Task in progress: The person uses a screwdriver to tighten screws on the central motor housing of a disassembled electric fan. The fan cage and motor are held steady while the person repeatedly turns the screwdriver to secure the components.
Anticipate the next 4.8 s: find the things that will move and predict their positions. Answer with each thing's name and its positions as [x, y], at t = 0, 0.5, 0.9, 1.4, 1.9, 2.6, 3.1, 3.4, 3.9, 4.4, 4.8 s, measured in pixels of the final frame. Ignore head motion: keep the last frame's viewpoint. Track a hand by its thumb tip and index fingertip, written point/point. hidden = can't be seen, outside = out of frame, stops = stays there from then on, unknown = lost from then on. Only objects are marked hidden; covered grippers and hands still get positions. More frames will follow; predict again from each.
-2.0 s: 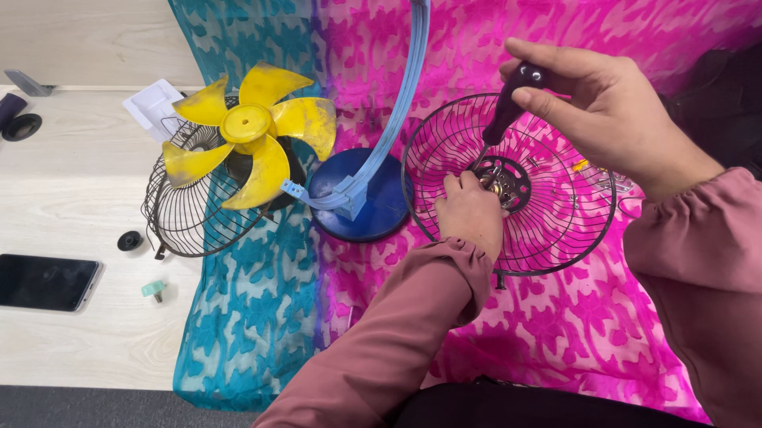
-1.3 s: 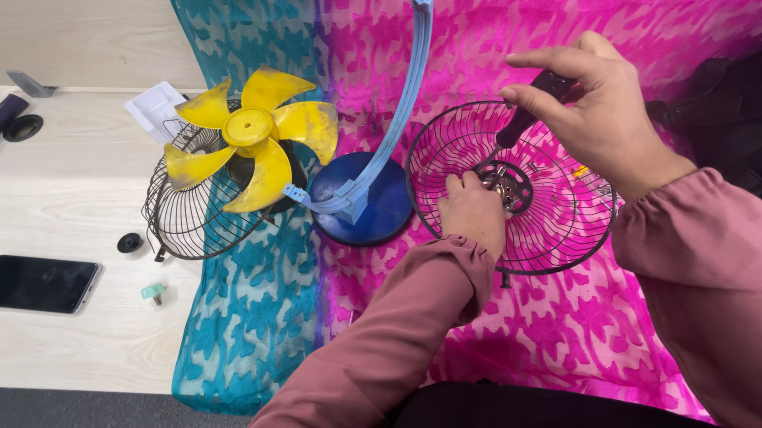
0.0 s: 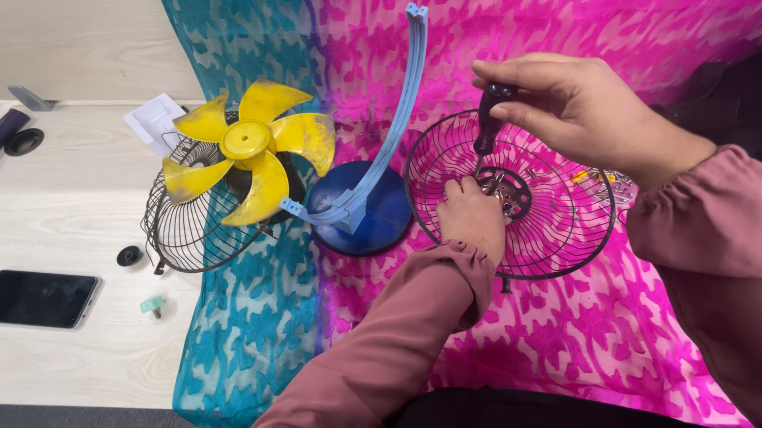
black-handled screwdriver: [488, 131] [493, 129] [485, 130] [515, 125] [521, 125] [505, 128] [503, 123] [500, 128] [494, 128] [488, 128] [487, 128]
left hand: [507, 223]/[486, 213] [507, 224]/[488, 213] [507, 225]/[489, 214] [509, 224]/[492, 214] [506, 226]/[489, 215] [509, 225]/[490, 215] [510, 223]/[482, 203] [510, 224]/[481, 199] [504, 216]/[477, 196] [508, 221]/[477, 196] [507, 220]/[482, 199]
right hand: [496, 115]/[474, 69] [503, 106]/[480, 65] [497, 107]/[471, 64] [502, 83]/[520, 73] [514, 67]/[550, 78] [510, 86]/[494, 75] [508, 90]/[499, 53] [507, 98]/[493, 54] [503, 108]/[488, 61] [487, 110]/[467, 57] [490, 112]/[469, 58]

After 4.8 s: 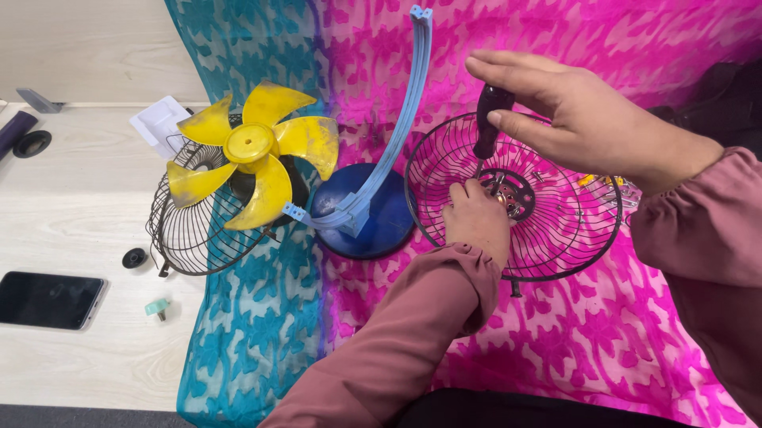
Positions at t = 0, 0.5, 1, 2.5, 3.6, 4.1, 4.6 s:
black-handled screwdriver: [488, 134] [499, 130] [503, 134] [512, 136] [572, 90] [652, 187] [670, 152]
left hand: [511, 224]/[485, 203] [510, 224]/[487, 207] [503, 221]/[488, 214] [496, 203]/[487, 192] [496, 212]/[484, 195] [495, 218]/[457, 157] [428, 208]/[425, 213]
right hand: [492, 118]/[471, 64] [489, 109]/[491, 67] [493, 106]/[499, 68] [506, 98]/[531, 85] [606, 45]/[636, 19] [650, 118]/[663, 128] [708, 88]/[698, 93]

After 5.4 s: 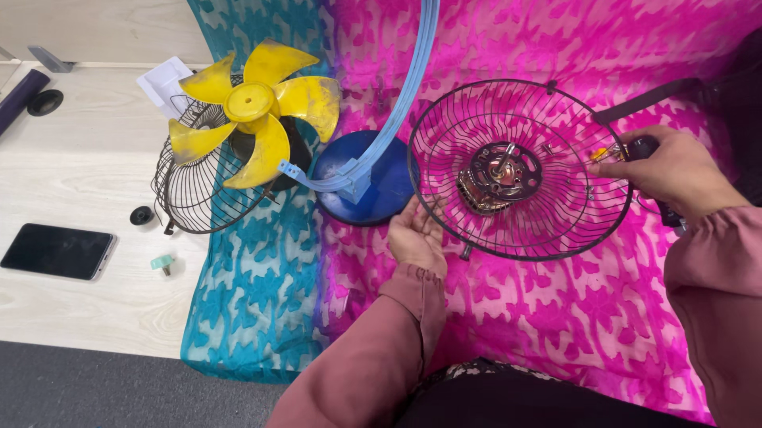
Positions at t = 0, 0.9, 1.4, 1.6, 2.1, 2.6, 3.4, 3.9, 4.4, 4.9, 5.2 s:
black-handled screwdriver: [641, 149] [635, 157] [636, 160] [638, 164] [649, 159] [562, 168] [506, 188] [510, 189] [522, 187] [533, 180] [534, 180]
left hand: [403, 207]/[422, 187] [481, 238]/[472, 195] [486, 242]/[482, 208] [471, 234]/[480, 206] [425, 171]/[443, 174] [443, 202]/[444, 184] [431, 199]/[413, 183] [484, 181]/[484, 157] [493, 167]/[486, 163] [501, 186]/[484, 152] [502, 189]/[481, 159]
right hand: [592, 171]/[621, 150] [598, 187]/[615, 151] [598, 189]/[614, 158] [601, 193]/[615, 160] [607, 165]/[635, 158] [540, 152]/[549, 149] [486, 200]/[499, 174] [494, 203]/[499, 175] [502, 201]/[508, 180] [502, 208]/[527, 168] [503, 209]/[523, 158]

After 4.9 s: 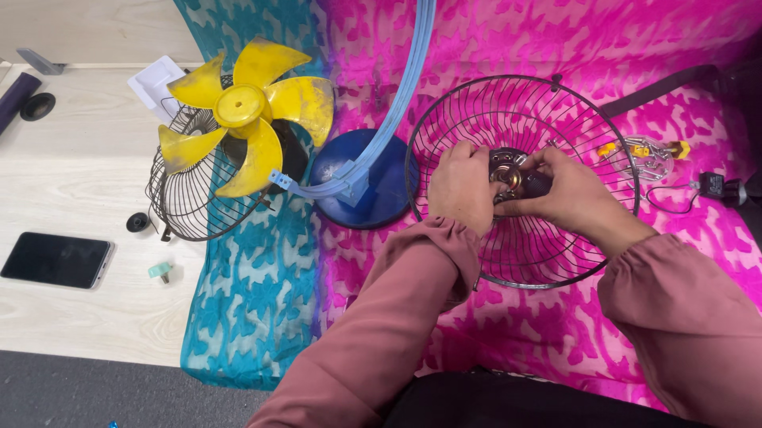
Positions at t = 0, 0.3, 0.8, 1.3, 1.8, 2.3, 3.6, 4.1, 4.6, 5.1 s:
black-handled screwdriver: [536, 184] [536, 184] [577, 178] [505, 140] [504, 140] [504, 138] [486, 152] [489, 150] [493, 139] [519, 124]
left hand: [502, 191]/[483, 155] [503, 194]/[481, 163] [504, 195]/[477, 167] [504, 194]/[482, 163] [502, 192]/[477, 162] [502, 192]/[476, 163] [500, 191]/[477, 167] [500, 193]/[476, 165] [499, 192]/[475, 162] [482, 156]/[479, 153]
right hand: [503, 214]/[529, 170] [504, 216]/[524, 160] [529, 160]/[529, 162] [490, 165]/[501, 155] [497, 162]/[511, 159] [496, 166]/[498, 157] [501, 174]/[502, 150] [501, 173]/[499, 153] [498, 164]/[503, 145] [516, 151]/[516, 141]

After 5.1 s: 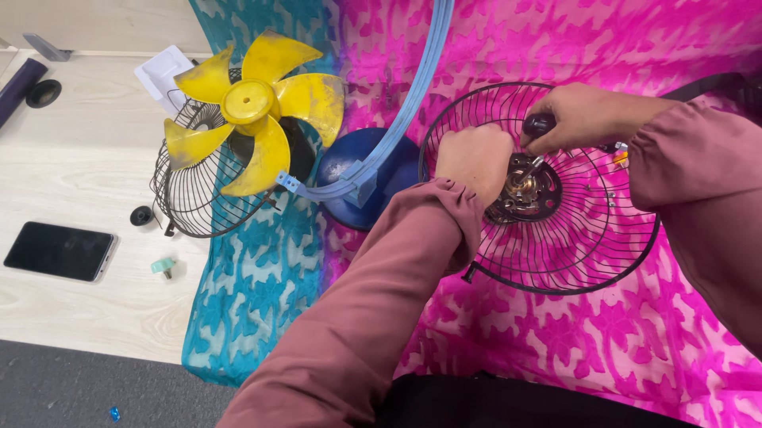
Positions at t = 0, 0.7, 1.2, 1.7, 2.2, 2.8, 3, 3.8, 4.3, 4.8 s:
black-handled screwdriver: [537, 126] [545, 129] [581, 111] [552, 128] [540, 135] [535, 142] [534, 142] [578, 156] stops
left hand: [498, 157]/[495, 154] [518, 166]/[510, 152] [507, 152]/[495, 143] [499, 170]/[497, 156] [500, 162]/[495, 157] [504, 158]/[494, 156] [512, 164]/[495, 153] [502, 163]/[500, 158] [507, 171]/[509, 146] [508, 167]/[500, 158]
right hand: [533, 154]/[533, 143] [537, 156]/[527, 121] [536, 129]/[544, 96] [528, 154]/[531, 124] [526, 155]/[524, 139] [521, 167]/[513, 158] [519, 164]/[512, 160] [532, 159]/[521, 158] [530, 162]/[516, 157] [528, 168]/[518, 161]

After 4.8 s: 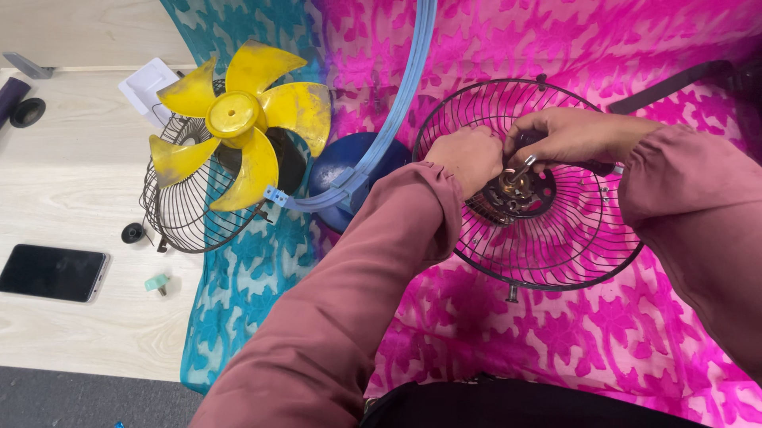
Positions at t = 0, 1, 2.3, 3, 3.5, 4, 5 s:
black-handled screwdriver: [567, 152] [603, 130] [653, 162] [645, 160] [666, 188] [664, 211] [684, 221]
left hand: [498, 165]/[490, 157] [523, 106]/[511, 127] [503, 193]/[492, 172] stops
right hand: [518, 165]/[508, 158] [532, 121]/[525, 115] [620, 165]/[623, 164] [617, 172]/[619, 164] [623, 166]/[625, 166] [604, 189]/[602, 181] [647, 212]/[637, 210]

